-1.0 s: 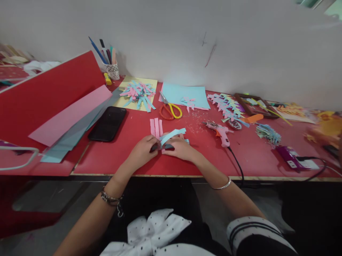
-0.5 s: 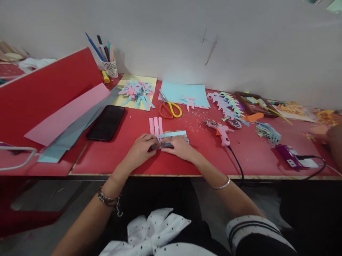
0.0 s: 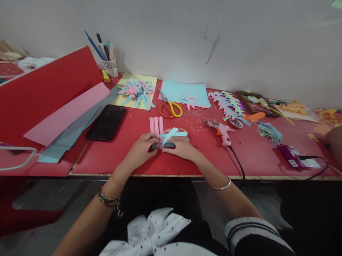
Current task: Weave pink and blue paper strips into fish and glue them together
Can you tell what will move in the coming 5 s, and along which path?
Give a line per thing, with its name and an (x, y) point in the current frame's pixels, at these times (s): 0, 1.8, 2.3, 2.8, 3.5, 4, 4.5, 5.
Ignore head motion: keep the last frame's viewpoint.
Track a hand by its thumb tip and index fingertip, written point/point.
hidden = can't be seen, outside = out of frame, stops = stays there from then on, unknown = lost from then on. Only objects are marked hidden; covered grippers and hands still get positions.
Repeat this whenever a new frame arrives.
left hand: (157, 147)/(160, 145) (156, 145)/(157, 135) (155, 144)/(153, 135) (154, 143)/(152, 136) (152, 139)/(151, 138) (153, 140)/(155, 139) (153, 140)/(154, 143) (153, 140)/(155, 136)

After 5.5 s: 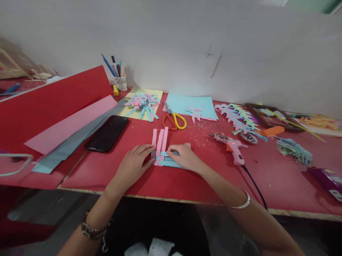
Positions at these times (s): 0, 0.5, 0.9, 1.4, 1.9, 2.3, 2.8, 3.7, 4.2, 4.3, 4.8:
woven pink and blue paper strips: (163, 152) (162, 154) (162, 154) (161, 152) (161, 152) (161, 152) (160, 150) (161, 149) (173, 158) (172, 160) (174, 161)
left hand: (153, 157)/(155, 150) (151, 156)/(154, 153) (150, 156)/(154, 153) (150, 158)/(155, 155) (149, 161)/(157, 156) (148, 163)/(158, 156) (150, 166)/(157, 154) (152, 156)/(157, 153) (159, 170)/(161, 158) (162, 172)/(161, 158) (168, 172)/(168, 165)
right hand: (167, 151)/(167, 158) (168, 153)/(171, 160) (168, 156)/(168, 153) (163, 169)/(162, 158) (164, 167)/(160, 157) (165, 166)/(161, 155) (163, 160)/(161, 159) (168, 153)/(165, 157) (177, 166)/(173, 167) (174, 172)/(171, 165) (177, 175)/(175, 163)

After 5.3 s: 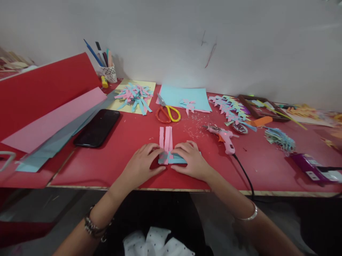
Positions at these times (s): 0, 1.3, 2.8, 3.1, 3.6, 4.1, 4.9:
left hand: (163, 165)/(163, 154) (159, 160)/(163, 150) (158, 160)/(160, 161) (158, 160)/(160, 162) (161, 162)/(157, 159) (157, 156)/(156, 158) (162, 184)/(166, 158)
right hand: (170, 166)/(170, 156) (170, 166)/(169, 150) (166, 158)/(166, 161) (167, 157)/(166, 162) (167, 159)/(167, 153) (166, 158)/(166, 153) (183, 157)/(180, 156)

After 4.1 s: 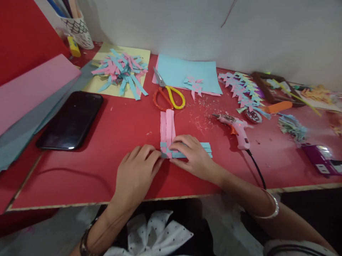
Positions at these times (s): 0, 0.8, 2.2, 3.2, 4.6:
left hand: (159, 157)/(157, 158) (167, 192)/(170, 158) (164, 192)/(168, 161) (164, 195)/(169, 161) (171, 172)/(172, 153)
right hand: (170, 158)/(169, 152) (189, 155)/(185, 154) (183, 160)/(179, 147) (177, 159)/(173, 152) (179, 146)/(178, 146)

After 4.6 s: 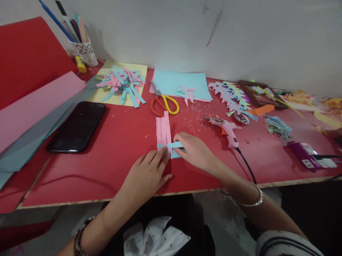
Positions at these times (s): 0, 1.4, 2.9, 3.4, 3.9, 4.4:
left hand: (168, 171)/(168, 153) (169, 172)/(169, 153) (159, 169)/(164, 159) (173, 162)/(163, 159) (170, 159)/(166, 156) (163, 160)/(168, 156)
right hand: (175, 147)/(174, 147) (172, 146)/(176, 150) (174, 159)/(170, 154) (182, 157)/(184, 162) (192, 155)/(189, 150) (183, 159)/(182, 157)

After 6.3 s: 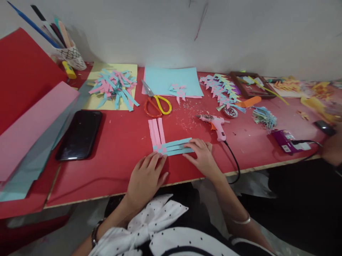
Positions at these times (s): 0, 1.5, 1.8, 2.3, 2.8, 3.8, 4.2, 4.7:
pink hot glue gun: (216, 123) (215, 123) (223, 123) (192, 145) (190, 145) (193, 146) (191, 146) (202, 146)
left hand: (163, 170)/(165, 157) (156, 152)/(162, 152) (155, 156)/(163, 154) (154, 154)/(160, 153) stops
right hand: (183, 152)/(182, 149) (215, 130)/(218, 129) (222, 135)/(222, 130) (190, 156)/(198, 144) (193, 154)/(195, 145) (198, 153)/(197, 144) (197, 153)/(196, 145) (205, 155)/(206, 146)

